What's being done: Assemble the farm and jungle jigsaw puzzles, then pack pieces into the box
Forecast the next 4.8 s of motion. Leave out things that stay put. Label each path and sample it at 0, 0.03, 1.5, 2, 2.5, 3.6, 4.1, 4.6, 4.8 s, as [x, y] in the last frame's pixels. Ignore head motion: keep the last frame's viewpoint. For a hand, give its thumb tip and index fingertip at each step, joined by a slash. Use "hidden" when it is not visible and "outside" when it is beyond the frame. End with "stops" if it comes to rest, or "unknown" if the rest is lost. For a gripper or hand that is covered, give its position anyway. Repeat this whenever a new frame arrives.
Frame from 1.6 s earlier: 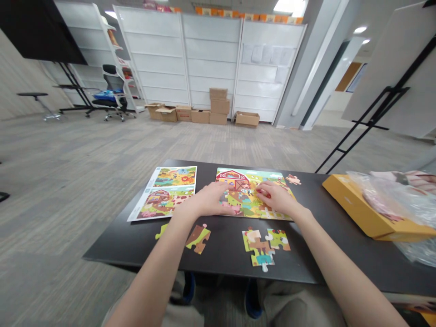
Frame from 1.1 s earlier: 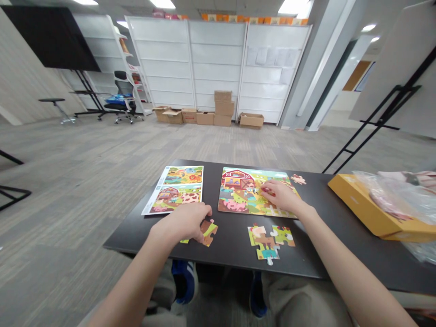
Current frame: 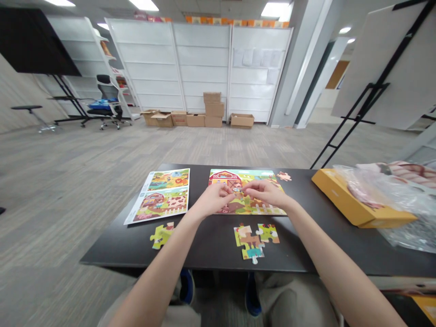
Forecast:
brown and green path puzzle piece: [235, 193] [236, 193] [243, 208] stops
green puzzle piece with pink tab: [163, 234] [163, 234] [163, 234] [163, 234] [168, 237] [236, 205] [259, 175] [251, 185] [258, 178]
left hand: [236, 197]/[230, 197] [237, 197]/[231, 197] [241, 215]/[236, 213] [239, 212]/[239, 207] [159, 248]/[169, 229] [232, 198]/[234, 196] [233, 189]/[234, 186] [227, 184]/[227, 183] [220, 180]/[221, 179]
right hand: [247, 189]/[244, 192] [246, 191]/[243, 192] [249, 202]/[250, 202] [250, 213]/[249, 208] [246, 203]/[250, 202] [242, 197]/[240, 196] [263, 175]/[261, 166] [253, 183]/[257, 183] [261, 175]/[263, 175]

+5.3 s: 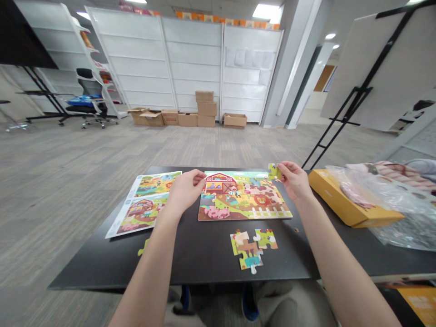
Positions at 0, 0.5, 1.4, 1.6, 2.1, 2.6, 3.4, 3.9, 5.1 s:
green puzzle piece with pink tab: [275, 172] [273, 175] [264, 182] [261, 183] [262, 177] [259, 181] [257, 183] [256, 183] [252, 185]
left hand: [205, 180]/[206, 180] [211, 183]/[211, 183] [225, 198]/[225, 197] [228, 203]/[228, 200] [226, 205]/[226, 200] [229, 202]/[231, 198] [224, 203]/[223, 202] stops
right hand: [278, 165]/[281, 166] [274, 170]/[275, 167] [263, 177]/[264, 177] [262, 180]/[262, 177] [262, 175]/[265, 167] [260, 181]/[260, 174] [258, 179]/[266, 178] [258, 183]/[261, 180] [257, 184]/[252, 186]

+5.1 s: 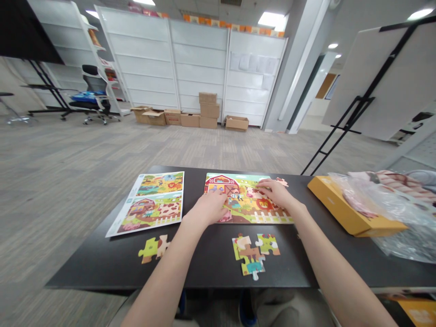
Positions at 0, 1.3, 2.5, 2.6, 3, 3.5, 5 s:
green puzzle piece with cream and brown edge: [153, 248] hidden [195, 222] [204, 210] [193, 196] [226, 196] [261, 201]
left hand: [226, 207]/[226, 204] [206, 196]/[209, 191] [189, 232]/[198, 216] [199, 221]/[206, 203] [186, 202]/[193, 189] [221, 203]/[229, 189] [247, 208]/[246, 204]
right hand: [259, 188]/[254, 190] [268, 188]/[260, 190] [263, 183]/[259, 182] [263, 181]/[260, 180] [264, 181]/[261, 184] [261, 178]/[260, 179] [266, 201]/[273, 203]

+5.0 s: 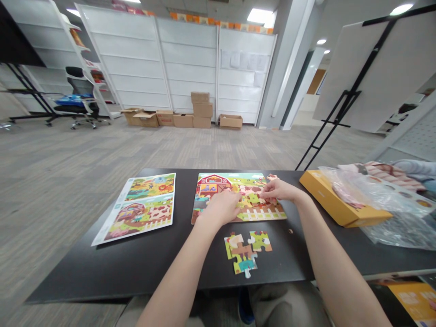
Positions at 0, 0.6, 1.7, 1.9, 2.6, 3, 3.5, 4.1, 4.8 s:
green puzzle piece with cream and brown edge: [253, 199] [242, 196] [245, 200] stops
green puzzle piece with white and brown patches: [260, 241] [260, 241] [260, 241] [260, 241] [260, 241] [267, 245] [246, 201] [263, 183] [262, 182]
left hand: [239, 207]/[238, 202] [228, 203]/[228, 201] [244, 212]/[244, 208] [245, 212]/[244, 208] [263, 259]/[253, 237] [266, 253]/[257, 236] [245, 206]/[243, 191] [247, 218]/[237, 202] [246, 218]/[238, 203]
right hand: [258, 199]/[266, 200] [249, 195]/[257, 200] [248, 206]/[253, 203] [249, 206]/[253, 203] [254, 180]/[259, 184] [268, 164]/[269, 172] [251, 202]/[248, 197] [266, 178]/[266, 177] [261, 181]/[260, 180]

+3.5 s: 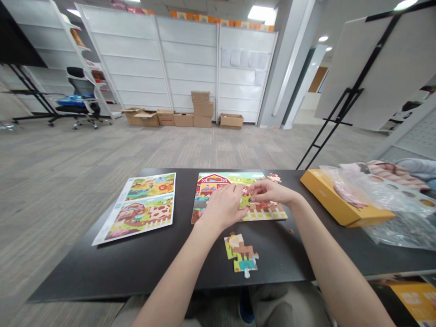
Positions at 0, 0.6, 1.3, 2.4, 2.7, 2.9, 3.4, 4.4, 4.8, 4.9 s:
green puzzle piece with white and brown patches: [246, 201] [264, 183] [263, 181] [257, 182] stops
teal and brown puzzle piece: [245, 260] [245, 260] [245, 260] [247, 261] [250, 262] [247, 241] [224, 190] [226, 200] stops
left hand: [245, 206]/[243, 191] [247, 218]/[237, 202] [247, 218]/[238, 203] [242, 278]/[244, 248] [242, 272]/[249, 248] [240, 253]/[248, 229] [232, 197]/[225, 184] [216, 207]/[218, 204] [223, 209]/[222, 208] [223, 209]/[221, 210]
right hand: [251, 201]/[248, 197] [267, 178]/[266, 176] [262, 180]/[261, 179] [262, 177]/[261, 177] [263, 176]/[262, 177] [259, 175]/[259, 178] [230, 205]/[230, 198] [235, 198]/[233, 197] [235, 200]/[234, 199] [235, 202]/[234, 201]

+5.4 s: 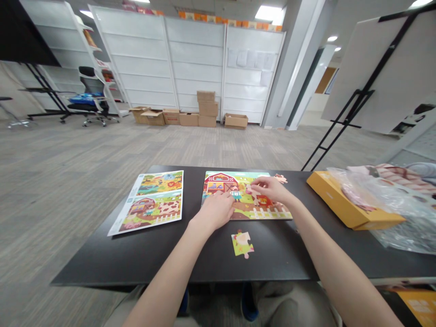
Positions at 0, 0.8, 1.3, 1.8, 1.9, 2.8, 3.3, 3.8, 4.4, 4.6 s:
pink cow-spotted puzzle piece: [281, 179] [282, 181] [284, 176] [270, 190] [269, 191] [255, 194] [254, 187] [259, 196] [262, 197] [262, 198]
left hand: [233, 208]/[232, 205] [234, 210]/[233, 205] [234, 210]/[233, 205] [234, 209]/[233, 204] [234, 209]/[233, 204] [248, 199]/[248, 188] [249, 186]/[249, 185] [252, 207]/[252, 207] [265, 218]/[265, 206] [267, 220]/[266, 206]
right hand: [253, 185]/[252, 187] [278, 182]/[281, 181] [281, 175]/[283, 173] [271, 186]/[270, 183] [270, 188]/[268, 183] [259, 193]/[261, 190] [259, 184]/[256, 178] [265, 195]/[265, 192] [267, 198]/[266, 196] [268, 202]/[268, 199]

